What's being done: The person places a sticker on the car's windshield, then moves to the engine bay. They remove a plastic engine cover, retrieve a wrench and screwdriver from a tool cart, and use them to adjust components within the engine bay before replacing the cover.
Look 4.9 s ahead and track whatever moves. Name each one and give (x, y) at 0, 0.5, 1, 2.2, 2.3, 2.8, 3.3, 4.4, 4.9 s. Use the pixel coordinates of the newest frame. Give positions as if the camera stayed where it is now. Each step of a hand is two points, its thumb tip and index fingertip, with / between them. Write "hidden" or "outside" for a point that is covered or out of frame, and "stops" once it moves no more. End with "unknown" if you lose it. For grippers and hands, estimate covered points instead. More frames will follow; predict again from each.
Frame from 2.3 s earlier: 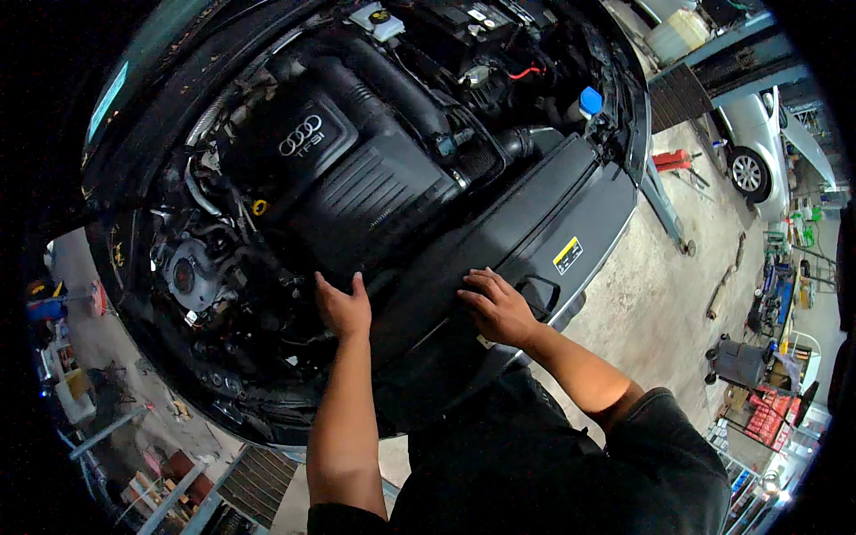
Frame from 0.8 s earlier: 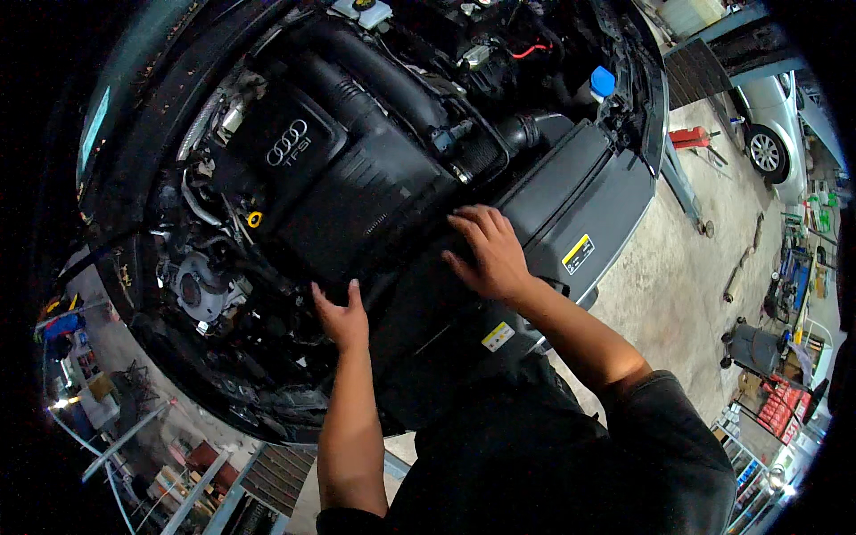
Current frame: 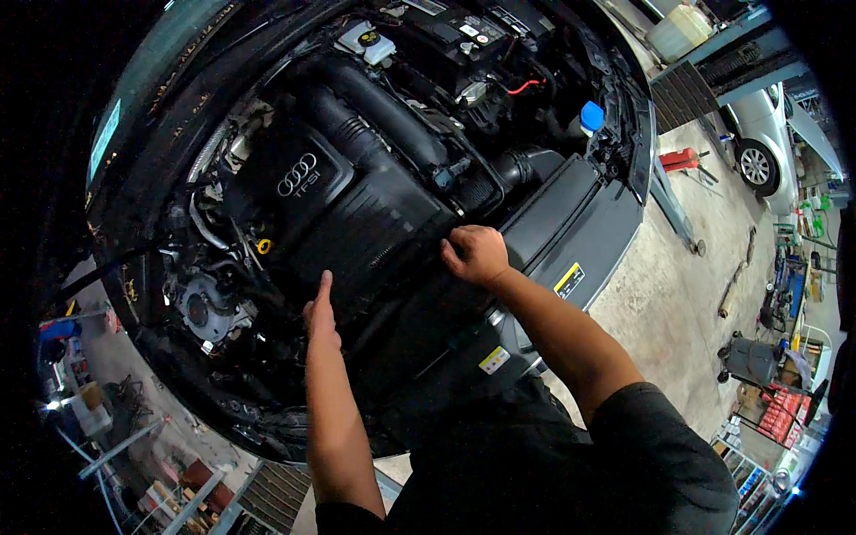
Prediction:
left hand: (325, 274)/(319, 300) (332, 276)/(325, 306) (331, 274)/(321, 308) (428, 423)/(411, 410) (475, 430)/(464, 415) unknown
right hand: (443, 245)/(457, 247) (443, 244)/(458, 245) (439, 243)/(454, 245) (484, 298)/(488, 283) (527, 338)/(533, 321) (675, 312)/(676, 309) (730, 240)/(729, 239) (635, 86)/(634, 93) (584, 15)/(587, 24)

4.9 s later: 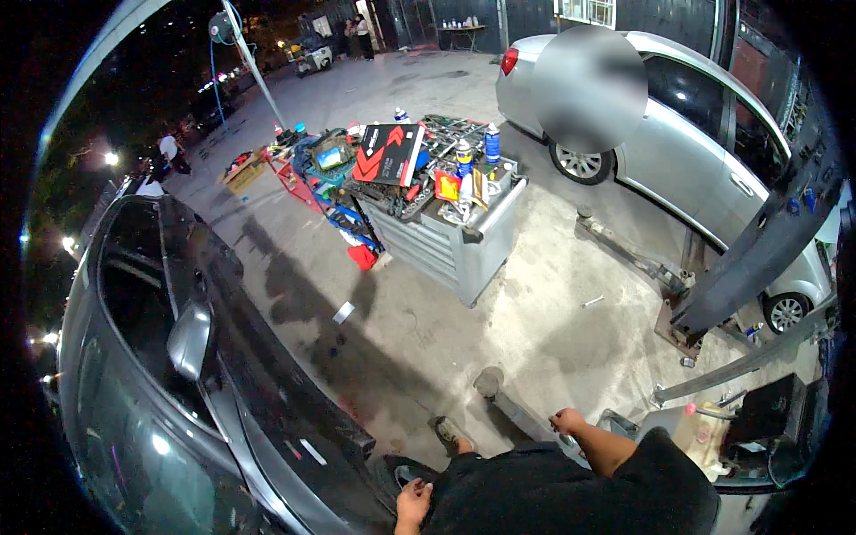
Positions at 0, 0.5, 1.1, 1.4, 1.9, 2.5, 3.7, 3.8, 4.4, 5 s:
grey tool cart drawer: (408, 230) (408, 230) (377, 231) (389, 238) (389, 244) (371, 194) stops
left hand: (430, 487)/(418, 483) (334, 408)/(329, 409) (295, 334)/(294, 340) (284, 312)/(283, 316) (277, 318)/(278, 322) (294, 283)/(295, 287) (315, 279)/(315, 285) (316, 277)/(316, 283) (312, 275)/(312, 281) (305, 272)/(305, 278)
right hand: (545, 419)/(552, 425) (427, 286)/(423, 291) (436, 257)/(434, 256) (425, 271)/(423, 271) (415, 282)/(413, 287) (426, 134)/(431, 134) (424, 155)/(435, 154) (423, 157)/(434, 154) (425, 153)/(437, 150) (442, 130)/(445, 141)

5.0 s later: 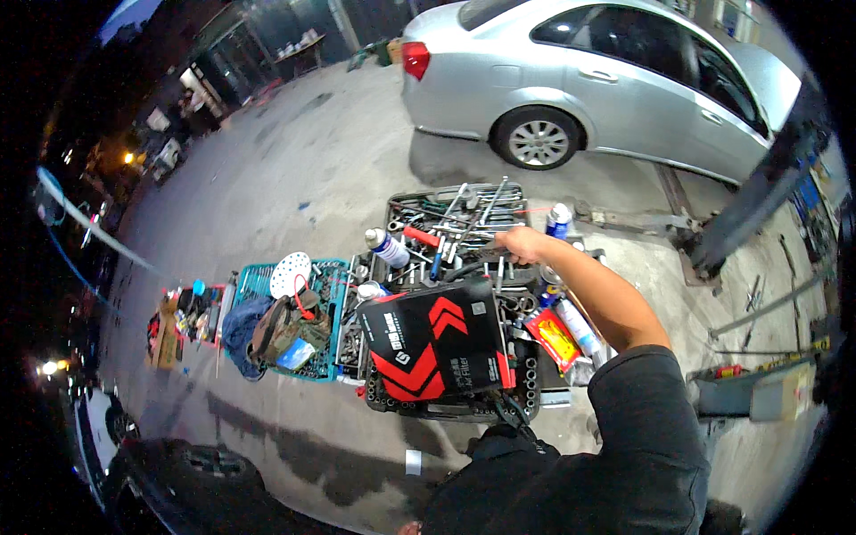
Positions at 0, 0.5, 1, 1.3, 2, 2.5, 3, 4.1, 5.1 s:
metal hose clamp pliers: (490, 247) (588, 407) (721, 423) (752, 442) hidden hidden hidden hidden hidden
left hand: (415, 513)/(418, 515) (488, 473)/(493, 463) (710, 442)/(712, 429) (742, 451)/(748, 443) unknown
right hand: (495, 243)/(499, 255) (577, 439)/(579, 407) (708, 447)/(716, 433) (746, 454)/(747, 445) unknown

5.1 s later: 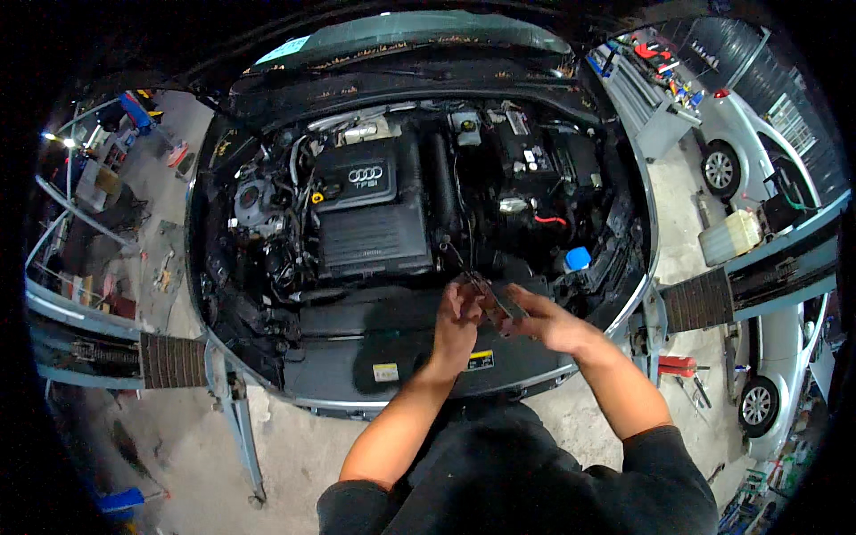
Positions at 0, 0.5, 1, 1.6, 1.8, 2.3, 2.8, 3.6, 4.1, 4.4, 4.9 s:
metal hose clamp pliers: (477, 284) (466, 198) (439, 185) (432, 186) (436, 187) (435, 185) (434, 184) (436, 183) (435, 182) (437, 181) (444, 182)
left hand: (469, 292)/(465, 276) (459, 198)/(476, 197) (446, 188)/(456, 185) (435, 187)/(449, 184) (437, 188)/(450, 183) (435, 186)/(450, 182) (436, 183)/(453, 180) (437, 179)/(453, 177) (436, 181)/(452, 178) (440, 183)/(452, 178) (449, 182)/(459, 179)
right hand: (506, 327)/(492, 310) (468, 207)/(473, 215) (445, 187)/(453, 196) (432, 189)/(444, 197) (439, 190)/(449, 196) (439, 192)/(448, 197) (441, 193)/(451, 197) (448, 187)/(456, 194) (440, 188)/(451, 196) (435, 190)/(447, 189) (455, 192)/(469, 184)

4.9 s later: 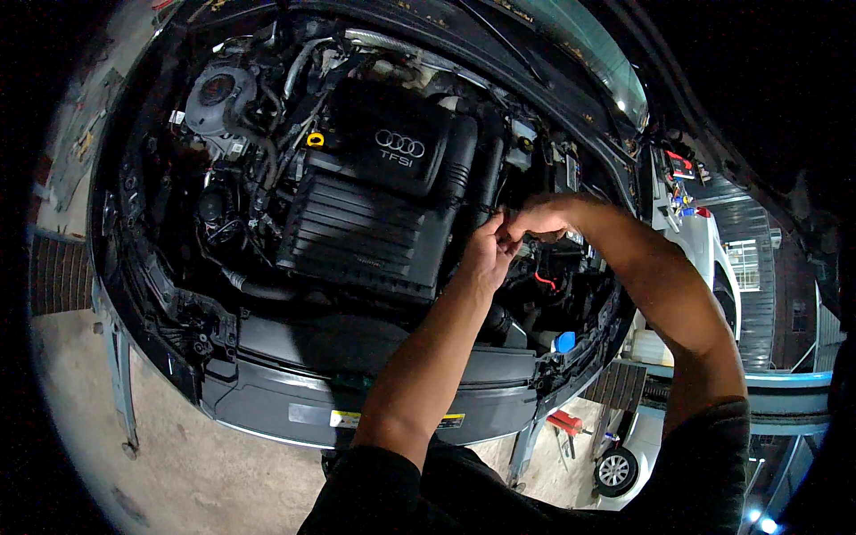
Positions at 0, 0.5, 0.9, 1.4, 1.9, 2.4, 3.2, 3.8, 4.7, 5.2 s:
metal hose clamp pliers: (495, 213) (498, 220) (496, 217) (488, 225) (492, 219) (478, 244) (477, 253) (486, 239) (474, 255) (478, 250)
left hand: (496, 212)/(507, 213) (512, 209)/(517, 213) (513, 214)/(516, 222) (510, 221)/(515, 235) (511, 215)/(517, 225) (498, 240)/(498, 248) (479, 243)/(483, 250) (394, 218)/(384, 197) (402, 218)/(391, 199) (402, 218)/(389, 198)
right hand: (512, 240)/(533, 241) (513, 247)/(527, 243) (525, 247)/(523, 228) (506, 265)/(520, 253) (514, 255)/(524, 251) (502, 284)/(506, 281) (498, 293)/(494, 276) (505, 268)/(505, 264) (499, 290)/(493, 253) (495, 281)/(492, 262)

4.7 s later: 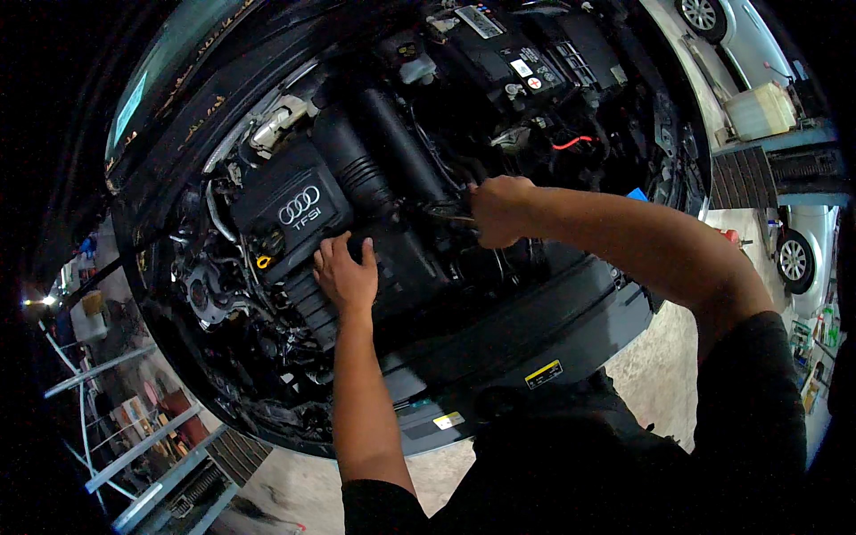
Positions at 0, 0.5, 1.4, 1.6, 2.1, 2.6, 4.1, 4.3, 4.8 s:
metal hose clamp pliers: (449, 214) (447, 208) (434, 198) (422, 192) (411, 194) (397, 174) (429, 172) (399, 181) (394, 183)
left hand: (367, 241)/(347, 234) (366, 241)/(346, 235) (370, 238)/(348, 231) (370, 236)/(348, 228) (375, 233)/(354, 228) (372, 228)/(353, 228) (390, 238)/(350, 225) (385, 249)/(350, 237) (400, 393)/(367, 387)
right hand: (498, 230)/(474, 187) (484, 227)/(478, 197) (477, 216)/(479, 199) (462, 203)/(464, 189) (446, 206)/(463, 207) (421, 171)/(439, 160) (462, 180)/(463, 169) (428, 199)/(437, 188) (398, 196)/(424, 183)

